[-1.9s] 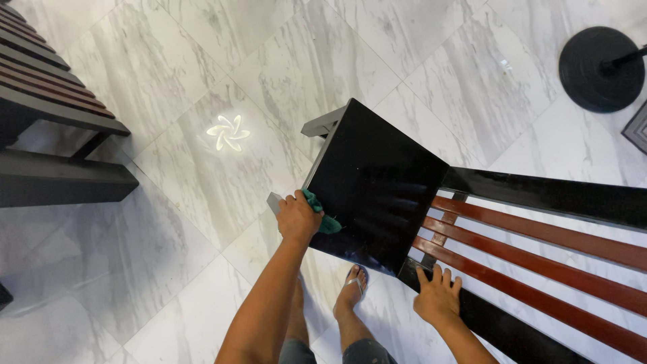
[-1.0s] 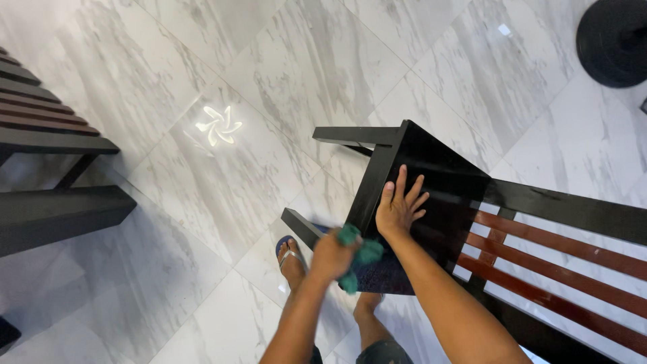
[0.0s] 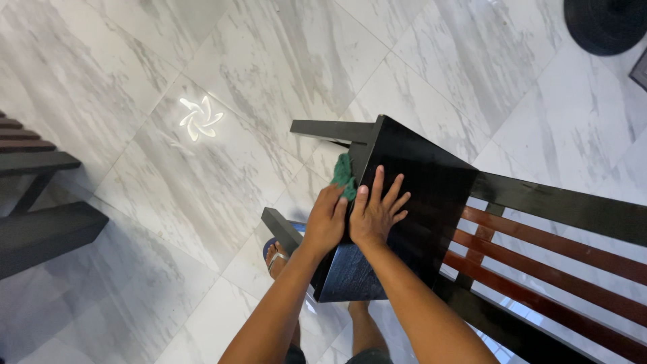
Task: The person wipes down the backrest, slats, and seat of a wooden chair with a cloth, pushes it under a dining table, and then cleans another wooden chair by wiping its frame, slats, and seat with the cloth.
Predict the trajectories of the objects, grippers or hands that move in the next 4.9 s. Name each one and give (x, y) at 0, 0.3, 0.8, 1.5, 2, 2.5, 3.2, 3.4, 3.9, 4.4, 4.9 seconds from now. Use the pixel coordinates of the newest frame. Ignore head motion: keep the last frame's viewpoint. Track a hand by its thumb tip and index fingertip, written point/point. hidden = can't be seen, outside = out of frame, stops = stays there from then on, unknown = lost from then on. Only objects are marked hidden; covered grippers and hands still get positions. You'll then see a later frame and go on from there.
black wooden chair with red slats: (435, 224) (434, 228) (432, 229) (413, 227) (412, 217) (415, 222) (426, 221) (425, 217) (414, 212) (401, 208) (386, 215)
green cloth: (344, 177) (339, 199) (321, 241) (291, 222) (270, 214) (345, 194) (369, 163) (370, 160) (315, 126) (292, 127) (312, 154)
left hand: (346, 195)/(347, 179) (337, 226)/(339, 211) (324, 261)/(325, 248) (303, 234)/(298, 223) (280, 220)/(275, 214) (360, 207)/(350, 188) (395, 182)/(372, 157) (394, 178)/(372, 153) (321, 125)/(319, 116) (302, 123)/(298, 117) (322, 168)/(322, 154)
right hand: (360, 187)/(381, 168) (363, 187)/(383, 167) (366, 185)/(386, 165) (364, 184)/(385, 164) (376, 193)/(401, 170) (366, 193)/(395, 170) (414, 146)/(429, 127) (414, 146)/(430, 128) (399, 145)/(417, 127) (396, 143)/(416, 125) (360, 132)/(382, 115)

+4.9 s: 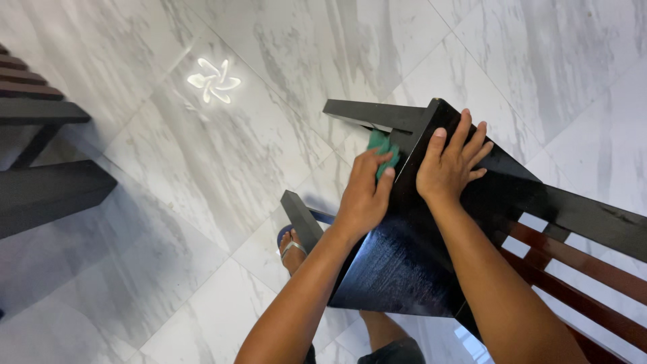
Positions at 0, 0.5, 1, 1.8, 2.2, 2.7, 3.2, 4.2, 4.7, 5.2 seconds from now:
black wooden chair with red slats: (460, 238) (468, 244) (455, 233) (462, 210) (461, 208) (463, 204) (471, 239) (523, 289) (532, 293) (534, 295)
green cloth: (382, 152) (342, 185) (316, 173) (322, 238) (286, 191) (312, 197) (335, 269) (454, 312) (476, 294) (438, 335)
left hand: (393, 171)/(393, 153) (372, 200)/(336, 189) (350, 192)/(308, 163) (349, 236)/(311, 232) (321, 203)/(305, 197) (350, 198)/(329, 178) (365, 281)/(339, 264) (469, 326)/(449, 285) (479, 309)/(467, 271) (439, 353)/(433, 315)
right hand: (439, 130)/(467, 111) (471, 209)/(486, 186) (517, 273)/(521, 261) (547, 212)/(548, 197) (486, 244)/(506, 218) (413, 279)/(477, 256) (443, 321)/(498, 283) (480, 296)/(502, 276) (478, 302)/(502, 282) (472, 309)/(518, 288)

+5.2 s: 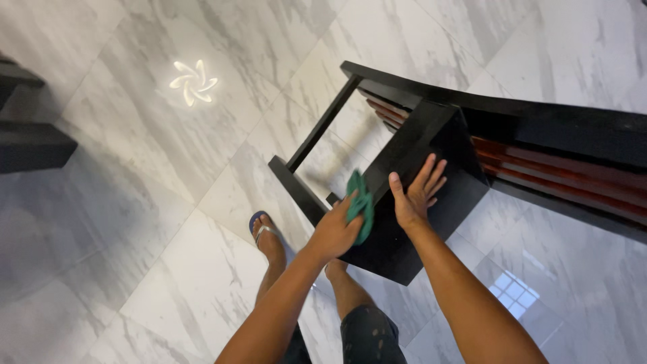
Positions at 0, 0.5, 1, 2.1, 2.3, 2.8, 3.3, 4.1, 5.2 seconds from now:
black wooden chair with red slats: (445, 157) (434, 153) (434, 148) (435, 154) (432, 149) (423, 138) (421, 150) (420, 147) (430, 149)
green cloth: (360, 205) (317, 208) (270, 167) (307, 147) (300, 146) (365, 108) (329, 64) (330, 86) (411, 92)
left hand: (360, 219)/(355, 191) (315, 218)/(305, 196) (276, 171)/(281, 171) (306, 159)/(301, 136) (302, 156)/(301, 143) (371, 123)/(366, 105) (337, 83)/(326, 64) (326, 104)/(324, 87) (397, 108)/(409, 85)
right hand: (389, 178)/(434, 157) (379, 174)/(431, 152) (384, 174)/(431, 153) (385, 178)/(432, 158) (375, 173)/(424, 155) (409, 142)/(434, 136) (424, 134)/(451, 136) (418, 130)/(446, 132) (421, 135)/(447, 136)

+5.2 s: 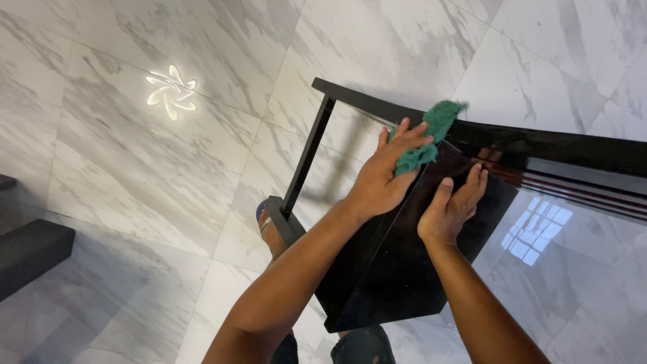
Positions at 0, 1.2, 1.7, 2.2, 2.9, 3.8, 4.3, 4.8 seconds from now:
black wooden chair with red slats: (460, 187) (457, 178) (389, 165) (359, 152) (368, 157) (370, 170) (316, 332) outside
green cloth: (427, 139) (376, 190) (281, 188) (260, 179) (308, 289) (340, 280) outside outside
left hand: (413, 161)/(423, 130) (376, 214)/(379, 191) (302, 198)/(280, 182) (279, 188)/(265, 181) (301, 268)/(283, 258) (317, 262)/(320, 267) outside outside
right hand: (447, 179)/(478, 164) (434, 173)/(468, 160) (346, 204)/(398, 147) (325, 195)/(370, 135) (423, 146)/(409, 116) (436, 76)/(433, 68) (345, 231)/(336, 215) outside

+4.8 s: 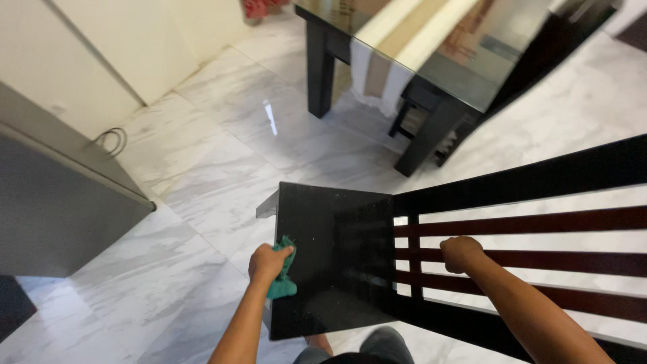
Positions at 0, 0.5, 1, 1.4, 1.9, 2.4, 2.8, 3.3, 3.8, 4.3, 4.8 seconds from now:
black wooden chair with red slats: (379, 260) (334, 175) (267, 107) (244, 63) (223, 20) outside outside outside outside outside outside
green cloth: (283, 271) (241, 199) (189, 141) (172, 88) (165, 44) outside outside outside outside outside outside
left hand: (292, 247)/(275, 256) (247, 176)/(233, 188) (195, 117)/(185, 132) (181, 70)/(170, 82) (173, 29)/(166, 40) outside outside outside outside outside outside
right hand: (456, 258)/(453, 256) (394, 173)/(390, 172) (330, 101)/(330, 103) (307, 75)/(309, 78) (282, 35)/(285, 39) outside/(265, 3) outside outside outside outside outside/(246, 3)

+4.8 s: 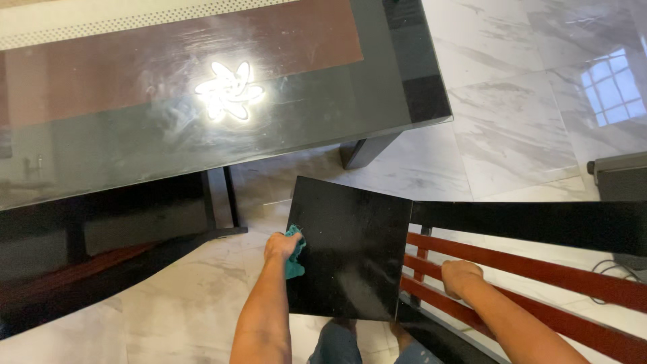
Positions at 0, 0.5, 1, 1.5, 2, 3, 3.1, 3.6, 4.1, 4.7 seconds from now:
black wooden chair with red slats: (389, 258) (382, 251) (365, 252) (357, 265) (385, 282) (363, 301) (353, 315) (322, 314) (297, 262) (281, 226)
green cloth: (294, 254) (293, 239) (306, 308) (296, 344) outside outside outside outside (230, 338) (214, 285)
left hand: (301, 232)/(285, 239) (296, 221)/(285, 222) (305, 299)/(299, 293) (302, 333)/(297, 328) (356, 358)/(327, 324) outside outside outside (240, 308)/(207, 286) (221, 256)/(183, 231)
right hand: (456, 285)/(452, 273) (447, 282)/(443, 274) (418, 269)/(415, 260) (389, 264)/(389, 247) (470, 154)/(461, 135) (522, 193)/(492, 206) (501, 221)/(480, 226) (430, 314)/(430, 291) (386, 285)/(392, 271) (362, 224)/(370, 209)

